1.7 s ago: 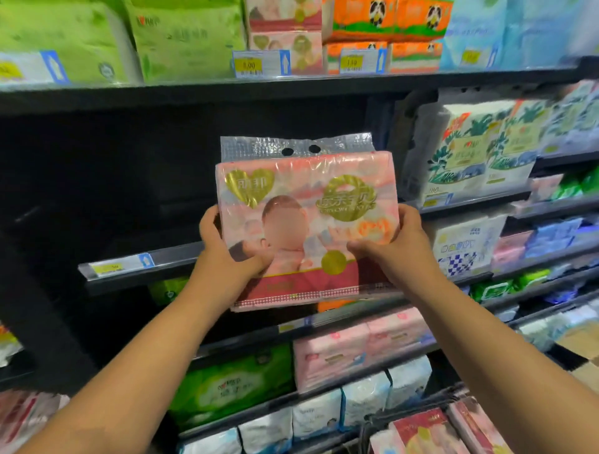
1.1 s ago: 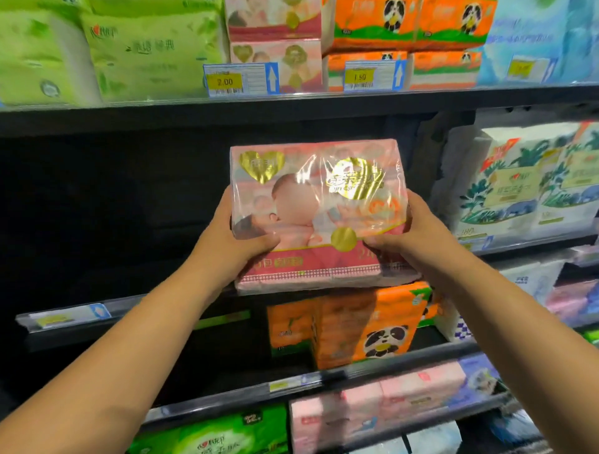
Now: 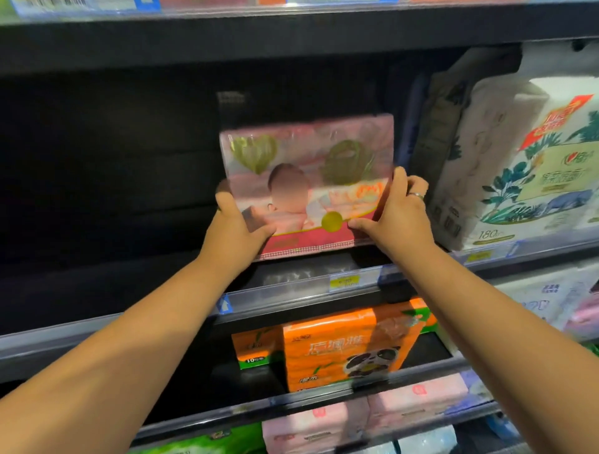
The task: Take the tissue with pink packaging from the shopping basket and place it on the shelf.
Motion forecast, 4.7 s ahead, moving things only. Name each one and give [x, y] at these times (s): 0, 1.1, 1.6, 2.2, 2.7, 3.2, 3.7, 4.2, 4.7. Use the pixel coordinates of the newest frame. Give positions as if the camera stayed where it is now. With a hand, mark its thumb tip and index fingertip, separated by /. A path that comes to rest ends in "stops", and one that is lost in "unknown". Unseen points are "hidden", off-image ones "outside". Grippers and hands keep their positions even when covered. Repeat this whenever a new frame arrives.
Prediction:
pink tissue pack: [309, 185] [310, 161] [312, 155] [315, 151] [321, 151] [313, 155] [313, 155] hidden hidden
left hand: [273, 224]/[236, 199] [282, 190]/[254, 157] [285, 185]/[260, 154] [286, 203]/[279, 169] [290, 215]/[284, 170] [311, 235]/[304, 183] outside/[369, 383] outside outside
right hand: [352, 220]/[386, 172] [339, 219]/[335, 214] unknown

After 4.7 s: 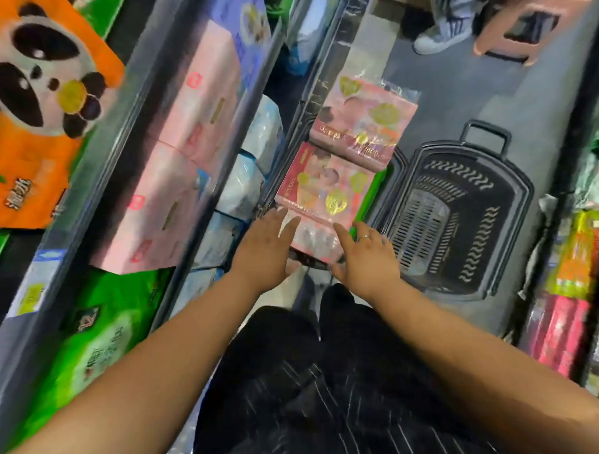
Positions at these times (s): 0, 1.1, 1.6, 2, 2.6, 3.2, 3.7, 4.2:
pink tissue pack: [314, 240] [298, 235] [298, 239] [297, 241] [302, 232] [298, 218] [276, 212] [241, 208]
left hand: [292, 267]/[288, 221] [284, 237]/[289, 211] [291, 213]/[294, 204] [286, 211]/[289, 208] [281, 200]/[287, 211] [286, 208]/[277, 171] [246, 194]/[222, 179] [176, 227]/[151, 223]
right hand: [330, 260]/[339, 219] [310, 255]/[316, 221] [311, 259]/[317, 225] [309, 263]/[316, 227] [311, 257]/[328, 220] [330, 228]/[323, 179] [304, 175]/[309, 131] [277, 165]/[297, 113]

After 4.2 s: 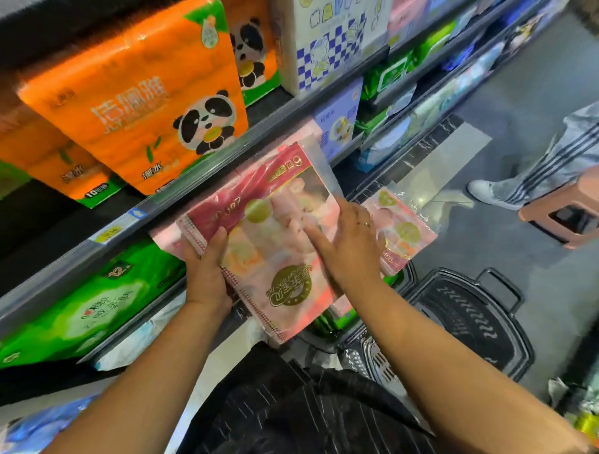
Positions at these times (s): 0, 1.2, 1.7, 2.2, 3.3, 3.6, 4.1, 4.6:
pink tissue pack: [271, 239] [64, 273] outside hidden outside outside outside outside
left hand: [225, 231]/[210, 221] outside outside unknown
right hand: [308, 223]/[338, 197] [91, 240]/[164, 125] unknown

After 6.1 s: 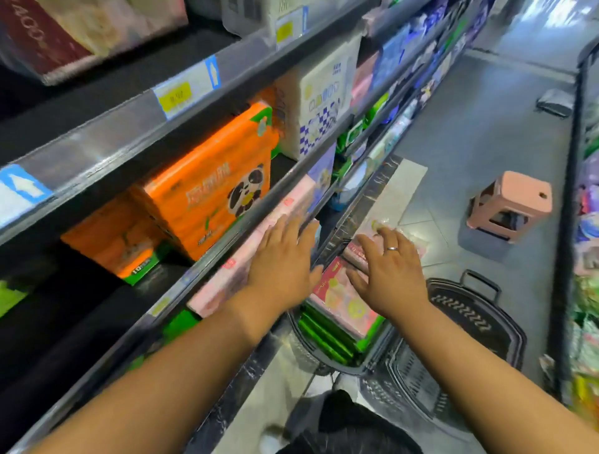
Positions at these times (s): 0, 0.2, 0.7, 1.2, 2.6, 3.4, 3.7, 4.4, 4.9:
pink tissue pack: [379, 245] [379, 245] [379, 245] [389, 245] [373, 220] [304, 149] [189, 86] outside outside
left hand: [327, 262]/[317, 217] [349, 276]/[339, 243] [376, 253]/[368, 230] [367, 249]/[364, 233] [346, 234]/[326, 208] [266, 194]/[154, 148] [136, 164]/outside outside outside
right hand: [351, 272]/[363, 240] [375, 292]/[388, 263] [395, 271]/[406, 254] [389, 266]/[406, 258] [388, 238]/[411, 219] [348, 163]/[375, 71] [286, 115]/outside outside outside

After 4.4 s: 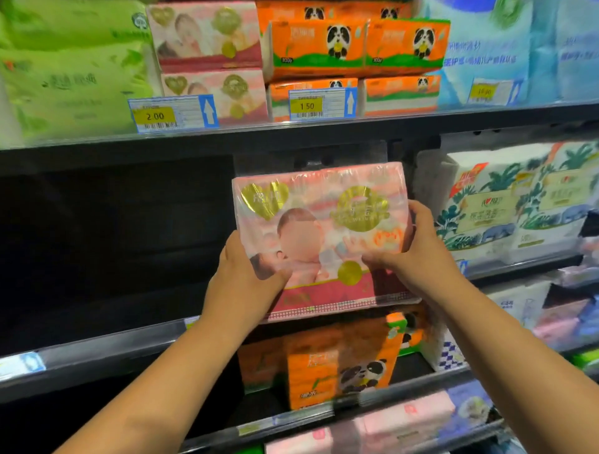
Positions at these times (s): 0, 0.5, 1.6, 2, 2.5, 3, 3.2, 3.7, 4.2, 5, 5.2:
pink tissue pack: [326, 239] [332, 223] [335, 221] [338, 224] stops
left hand: [297, 265]/[263, 223] [305, 249]/[274, 214] [312, 255]/[281, 231] [308, 267]/[278, 229] [341, 362]/[331, 310] outside outside outside outside outside outside
right hand: [365, 252]/[397, 200] [365, 238]/[394, 196] [363, 236]/[398, 205] [363, 254]/[393, 220] [367, 356]/[389, 312] outside outside outside outside outside outside

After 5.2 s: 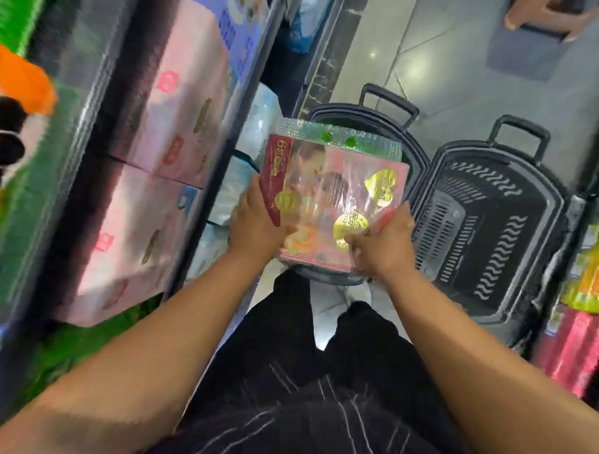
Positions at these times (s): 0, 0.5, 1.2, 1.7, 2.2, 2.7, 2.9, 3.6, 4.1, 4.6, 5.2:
pink tissue pack: [332, 201] [301, 256] hidden hidden hidden hidden hidden hidden hidden hidden hidden
left hand: [297, 226]/[252, 176] [272, 343]/[190, 317] unknown
right hand: [346, 236]/[394, 206] [379, 311]/[404, 201] unknown

